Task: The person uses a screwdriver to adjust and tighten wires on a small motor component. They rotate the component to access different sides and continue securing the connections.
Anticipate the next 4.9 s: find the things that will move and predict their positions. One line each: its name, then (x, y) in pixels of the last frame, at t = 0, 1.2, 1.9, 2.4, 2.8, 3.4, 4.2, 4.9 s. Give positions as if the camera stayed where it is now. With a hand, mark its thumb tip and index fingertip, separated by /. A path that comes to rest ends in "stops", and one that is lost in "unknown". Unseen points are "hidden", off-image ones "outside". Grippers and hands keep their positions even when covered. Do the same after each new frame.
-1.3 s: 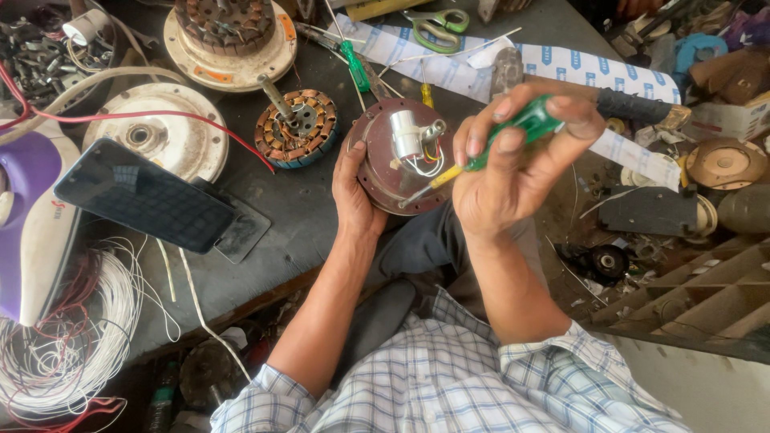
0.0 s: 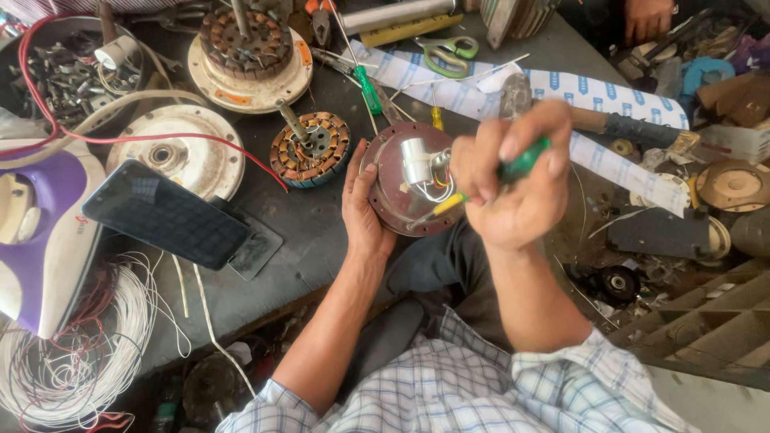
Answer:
green-handled screwdriver with yellow sleeve: (487, 184) (434, 55) (425, 55) (452, 61) (561, 114) (560, 118) (538, 125) (510, 90)
left hand: (370, 167)/(365, 140) (369, 166)/(373, 141) (367, 163)/(371, 138) (369, 165)/(375, 139) (366, 164)/(375, 138) (367, 164)/(378, 140) (368, 163)/(378, 137) (371, 157)/(382, 133)
right hand: (558, 150)/(512, 145) outside outside/(450, 16) outside/(488, 5) (668, 61)/(609, 71) (661, 74)/(606, 79) (611, 97)/(566, 98) (528, 103)/(543, 90)

